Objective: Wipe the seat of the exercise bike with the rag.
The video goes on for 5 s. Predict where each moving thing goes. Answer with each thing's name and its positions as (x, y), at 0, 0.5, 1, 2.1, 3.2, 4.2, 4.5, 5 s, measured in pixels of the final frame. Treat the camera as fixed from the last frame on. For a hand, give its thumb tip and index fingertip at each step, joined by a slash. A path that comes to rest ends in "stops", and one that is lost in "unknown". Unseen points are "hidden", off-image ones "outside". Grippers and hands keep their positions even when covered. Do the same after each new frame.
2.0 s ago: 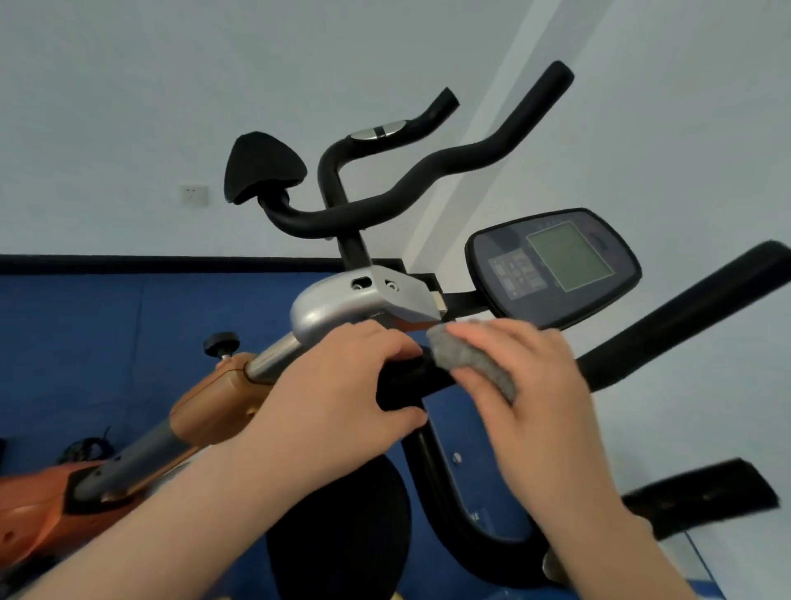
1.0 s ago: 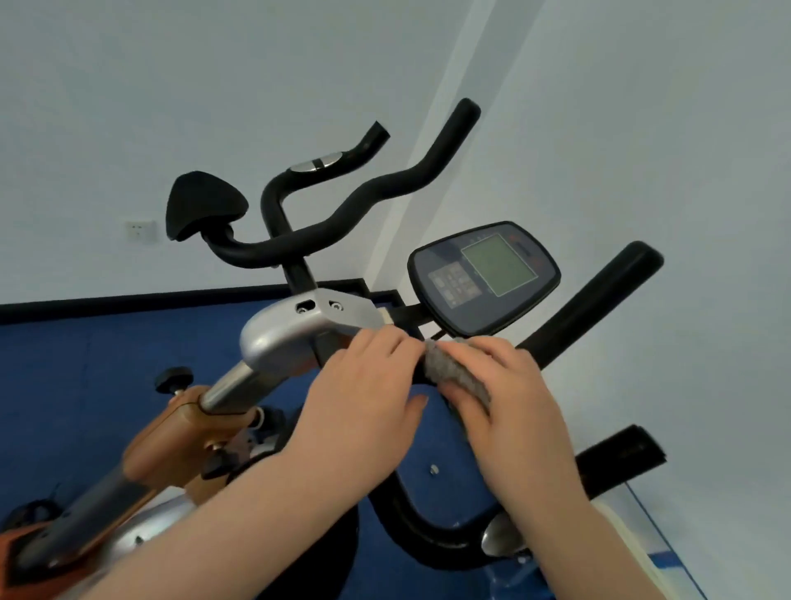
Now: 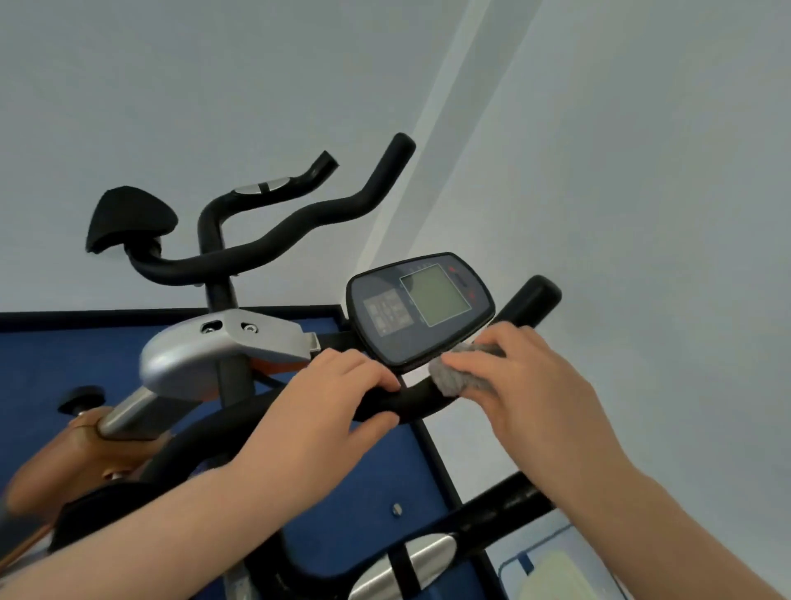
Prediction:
gray rag: (460, 371) (492, 346) (613, 307) (552, 320) (482, 369) (399, 397) (343, 395) (406, 384)
left hand: (401, 413)/(407, 385) (461, 400)/(466, 367) (487, 368)/(498, 338) (464, 369)/(487, 352) (444, 389)/(464, 373) (321, 401)/(358, 367) (305, 400)/(326, 357) (249, 420)/(260, 386)
right hand: (458, 397)/(440, 365) (509, 358)/(489, 326) (608, 296)/(633, 255) (552, 319)/(560, 283) (465, 382)/(468, 344) (386, 381)/(388, 359) (332, 391)/(338, 368) (393, 374)/(406, 342)

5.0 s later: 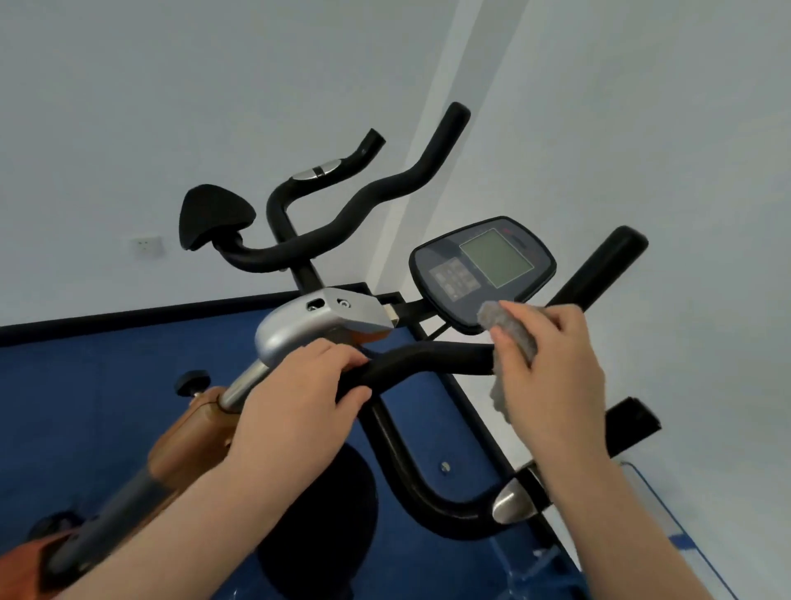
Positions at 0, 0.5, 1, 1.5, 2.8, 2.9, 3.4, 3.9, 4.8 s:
gray rag: (507, 336) (411, 359) (411, 341) (366, 368) (395, 442) (385, 439) (416, 501) (389, 444) (494, 497)
left hand: (373, 381)/(374, 351) (321, 385)/(340, 378) (285, 408)/(321, 392) (287, 409)/(315, 400) (338, 425)/(362, 430) (337, 423)/(365, 433) (368, 478)/(387, 471) (361, 479)/(378, 448) (418, 513)/(437, 499)
right hand: (496, 329)/(501, 300) (398, 357)/(397, 327) (399, 334)/(394, 301) (355, 376)/(339, 345) (383, 440)/(383, 416) (375, 440)/(367, 415) (413, 516)/(392, 489) (380, 443)/(370, 413) (469, 521)/(477, 486)

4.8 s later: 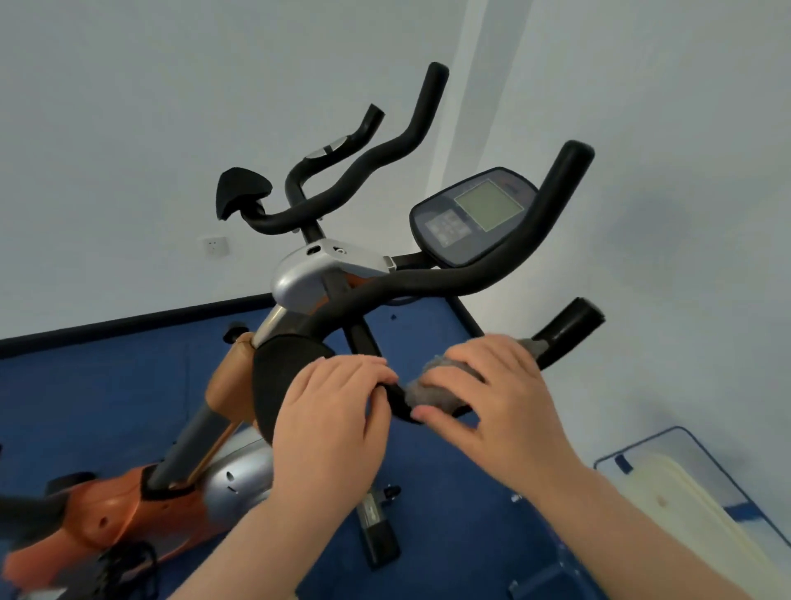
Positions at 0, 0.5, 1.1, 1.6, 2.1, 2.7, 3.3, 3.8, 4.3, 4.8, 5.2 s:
gray rag: (445, 384) (524, 349) (595, 299) (535, 341) (465, 377) (368, 368) (355, 353) (456, 368) (491, 367) (552, 321) (507, 333)
left hand: (379, 394)/(395, 384) (467, 336)/(489, 339) (459, 341)/(464, 358) (444, 345)/(464, 345) (334, 361)/(357, 348) (309, 367)/(315, 335) (314, 367)/(315, 330) (390, 331)/(409, 329) (409, 350)/(427, 360) stops
right hand: (419, 398)/(434, 378) (496, 375)/(496, 363) (589, 290)/(592, 276) (513, 373)/(500, 350) (450, 397)/(441, 368) (354, 373)/(352, 346) (347, 373)/(343, 343) (462, 396)/(477, 362) (483, 380)/(529, 353) (539, 338)/(567, 298) (517, 337)/(512, 317)

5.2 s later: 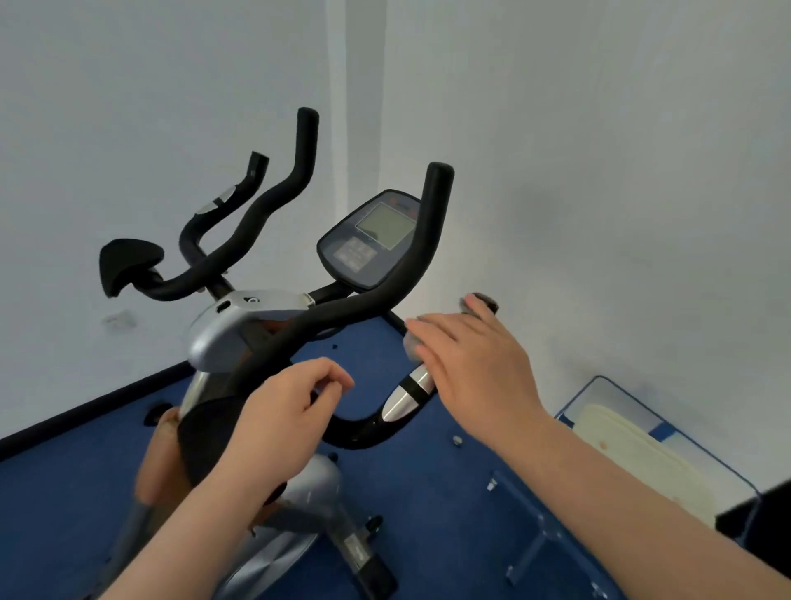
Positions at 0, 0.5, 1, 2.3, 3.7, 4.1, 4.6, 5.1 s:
gray rag: (423, 339) (341, 410) (321, 399) (381, 374) (430, 330) (440, 335) (490, 285) (494, 330)
left hand: (336, 380)/(353, 389) (259, 382)/(282, 375) (242, 387)/(245, 395) (262, 392)/(264, 397) (361, 394)/(365, 398) stops
right hand: (432, 341)/(423, 324) (357, 421)/(339, 390) (313, 407)/(296, 378) (400, 381)/(393, 360) (402, 353)/(413, 351) (431, 349)/(427, 325) (483, 294)/(486, 259) (483, 330)/(492, 304)

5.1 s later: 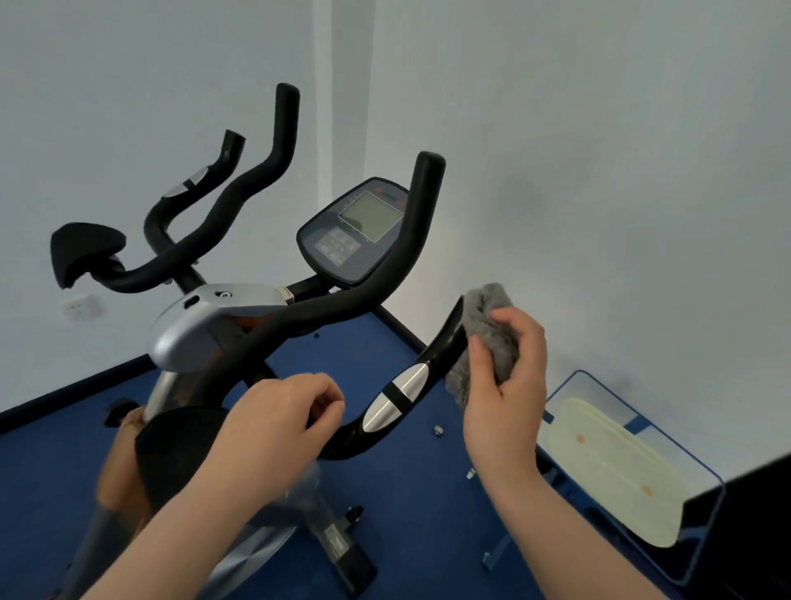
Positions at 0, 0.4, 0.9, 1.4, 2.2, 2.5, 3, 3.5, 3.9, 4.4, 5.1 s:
gray rag: (484, 336) (441, 358) (328, 421) (295, 426) (288, 410) (231, 337) (245, 334) (225, 329) (244, 340) (217, 335) (218, 340)
left hand: (339, 400)/(342, 408) (342, 400)/(345, 406) (242, 390)/(256, 392) (220, 400)/(230, 406) (184, 404)/(190, 422) (205, 365)/(204, 370) (177, 385)/(194, 389) stops
right hand: (472, 336)/(483, 310) (421, 383)/(430, 348) (321, 432)/(324, 400) (285, 425)/(293, 409) (273, 399)/(256, 373) (211, 334)/(219, 326) (212, 348)/(230, 335) (203, 332)/(217, 320) (216, 340)/(226, 342) (198, 338)/(194, 325) (211, 346)/(200, 336)

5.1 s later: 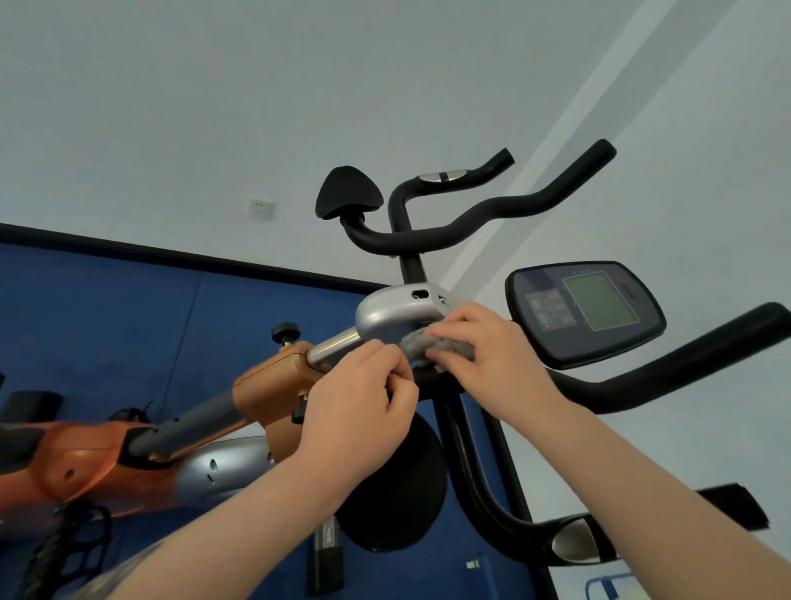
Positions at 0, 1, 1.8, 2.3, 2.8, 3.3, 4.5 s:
gray rag: (434, 348) (438, 340) (458, 413) (469, 452) (487, 480) (625, 540) (692, 498)
left hand: (400, 376)/(408, 389) (398, 377)/(406, 388) (413, 396)/(422, 407) (414, 411)/(428, 419) (415, 417)/(431, 422) (499, 444)/(515, 456) (544, 534)/(512, 513)
right hand: (427, 349)/(420, 333) (426, 331)/(414, 323) (457, 422)/(444, 392) (453, 443)/(445, 422) (459, 508)/(465, 471) (617, 540)/(619, 499) (701, 507)/(687, 476)

